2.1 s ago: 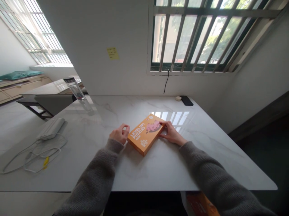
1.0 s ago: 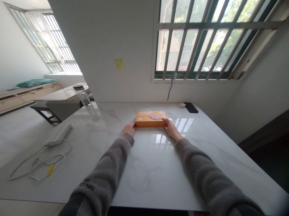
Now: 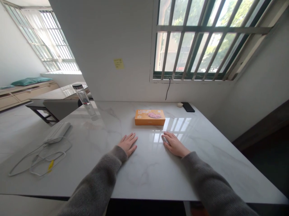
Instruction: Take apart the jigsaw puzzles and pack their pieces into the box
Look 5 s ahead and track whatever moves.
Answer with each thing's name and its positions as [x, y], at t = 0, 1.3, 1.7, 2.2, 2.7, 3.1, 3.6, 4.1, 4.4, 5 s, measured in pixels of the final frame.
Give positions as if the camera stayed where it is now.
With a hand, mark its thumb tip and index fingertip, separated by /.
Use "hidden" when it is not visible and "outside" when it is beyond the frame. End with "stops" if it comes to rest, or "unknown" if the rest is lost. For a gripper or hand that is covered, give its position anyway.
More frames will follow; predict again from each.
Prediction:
left hand: [135, 145]/[138, 139] [137, 133]/[137, 127] [136, 136]/[137, 131] [134, 150]/[137, 143] [135, 150]/[137, 143] [135, 150]/[137, 143] [133, 128]/[134, 123] [139, 128]/[136, 122] [139, 128]/[135, 122] [137, 130]/[135, 126]
right hand: [165, 142]/[162, 137] [162, 133]/[162, 129] [163, 136]/[162, 131] [165, 150]/[161, 142] [165, 150]/[161, 142] [165, 150]/[161, 142] [165, 136]/[165, 126] [162, 128]/[164, 120] [162, 127]/[163, 121] [166, 128]/[166, 126]

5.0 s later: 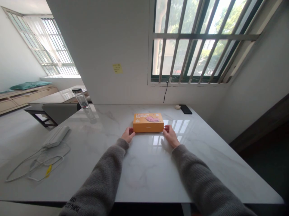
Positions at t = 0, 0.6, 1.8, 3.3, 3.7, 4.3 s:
orange puzzle box: [148, 122] [149, 122] [147, 134] [148, 119] [148, 121] [148, 124]
left hand: [135, 132]/[134, 129] [135, 133]/[135, 123] [128, 148]/[131, 140] [134, 113]/[132, 116] [134, 114]/[132, 118] [131, 124]/[130, 126]
right hand: [163, 130]/[164, 128] [166, 130]/[164, 124] [171, 124]/[169, 117] [160, 111]/[161, 116] [161, 114]/[160, 117] [163, 121]/[160, 120]

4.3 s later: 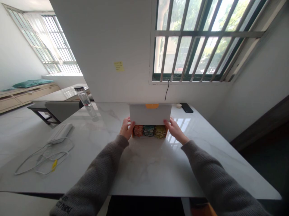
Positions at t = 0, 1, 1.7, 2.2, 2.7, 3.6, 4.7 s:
orange puzzle box: [150, 122] [149, 127] [132, 138] [133, 125] [155, 118] [158, 124] hidden
bunch of green puzzle pieces: [160, 131] [160, 131] [150, 142] [141, 152] [138, 156] stops
bunch of teal puzzle pieces: [149, 131] [149, 131] [140, 138] [135, 142] [137, 138] [144, 135] [144, 135]
bunch of orange puzzle pieces: [138, 130] [138, 130] [127, 134] [120, 137] [125, 134] stops
left hand: [133, 122]/[132, 123] [149, 146]/[133, 130] [147, 144]/[145, 138] [139, 145]/[130, 134] [134, 145]/[129, 135] [148, 138]/[150, 131] [147, 129]/[149, 126]
right hand: [164, 119]/[161, 118] [159, 134]/[157, 131] [136, 148]/[133, 144] [143, 136]/[142, 135] [161, 118]/[161, 121] [172, 127]/[167, 122] unknown

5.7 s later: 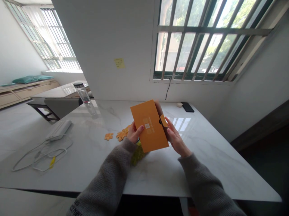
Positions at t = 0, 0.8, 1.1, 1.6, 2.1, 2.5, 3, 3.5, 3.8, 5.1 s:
orange puzzle box: [150, 125] [153, 129] [153, 128] hidden [150, 128] [167, 119] [172, 128] [192, 125] [196, 127] [196, 127]
left hand: [144, 126]/[142, 122] [145, 127]/[145, 122] [145, 127]/[145, 122] [146, 127]/[145, 122] [145, 126]/[146, 123] [144, 127]/[145, 123] [141, 126]/[144, 126] [145, 130]/[147, 129] [146, 131]/[148, 130] [113, 137]/[114, 138]
right hand: [168, 128]/[166, 118] [168, 125]/[165, 115] [169, 125]/[166, 115] [169, 126]/[166, 115] [162, 132]/[166, 116] [172, 129]/[168, 118] [163, 135]/[160, 130] [181, 127]/[179, 123] [172, 131]/[170, 124] [127, 167]/[124, 161]

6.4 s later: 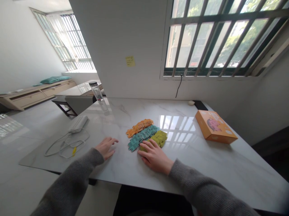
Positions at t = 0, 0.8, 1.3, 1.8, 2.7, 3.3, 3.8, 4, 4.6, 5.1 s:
bunch of green puzzle pieces: [158, 140] [158, 140] [153, 142] [164, 132] [167, 130] stops
bunch of teal puzzle pieces: [143, 137] [143, 137] [148, 132] [159, 124] [157, 127] [157, 127] [157, 127] [156, 128] [156, 127] [158, 124]
bunch of orange puzzle pieces: [140, 127] [140, 127] [144, 124] [150, 120] [149, 123] [149, 123] [149, 123] [150, 122] [151, 119] [148, 124]
left hand: [112, 151]/[117, 144] [126, 138]/[129, 131] [146, 143]/[141, 127] [159, 130]/[151, 121] [162, 148]/[165, 144] [163, 149]/[167, 144] [147, 143]/[148, 134] [149, 146]/[147, 127] [153, 141]/[153, 127] [166, 147]/[167, 142]
right hand: [142, 158]/[138, 153] [142, 158]/[139, 153] [147, 151]/[148, 134] [164, 133]/[160, 124] [169, 126]/[171, 121] [168, 124]/[169, 122] [166, 127]/[171, 119] [164, 128]/[166, 120] [163, 127]/[167, 118] [165, 130]/[170, 122]

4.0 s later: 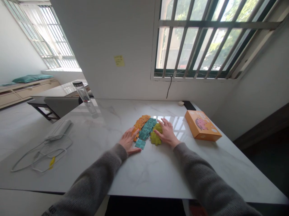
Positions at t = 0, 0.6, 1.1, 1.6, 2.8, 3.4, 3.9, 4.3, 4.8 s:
bunch of green puzzle pieces: [156, 134] [156, 136] [158, 134] [159, 134] [158, 141] [160, 142] [159, 143] [157, 146] [157, 148]
left hand: [140, 149]/[138, 130] [144, 144]/[145, 129] [157, 149]/[158, 144] [155, 146]/[159, 144] [157, 150]/[155, 129] [158, 152]/[155, 134] [157, 150]/[157, 136] [154, 150]/[156, 140] [154, 145]/[153, 136]
right hand: [155, 130]/[157, 121] [154, 129]/[158, 120] [156, 132]/[161, 123] [157, 136]/[160, 123] [161, 149]/[160, 129] [162, 148]/[160, 128] [162, 150]/[158, 133] [161, 152]/[159, 140] [162, 129]/[162, 124]

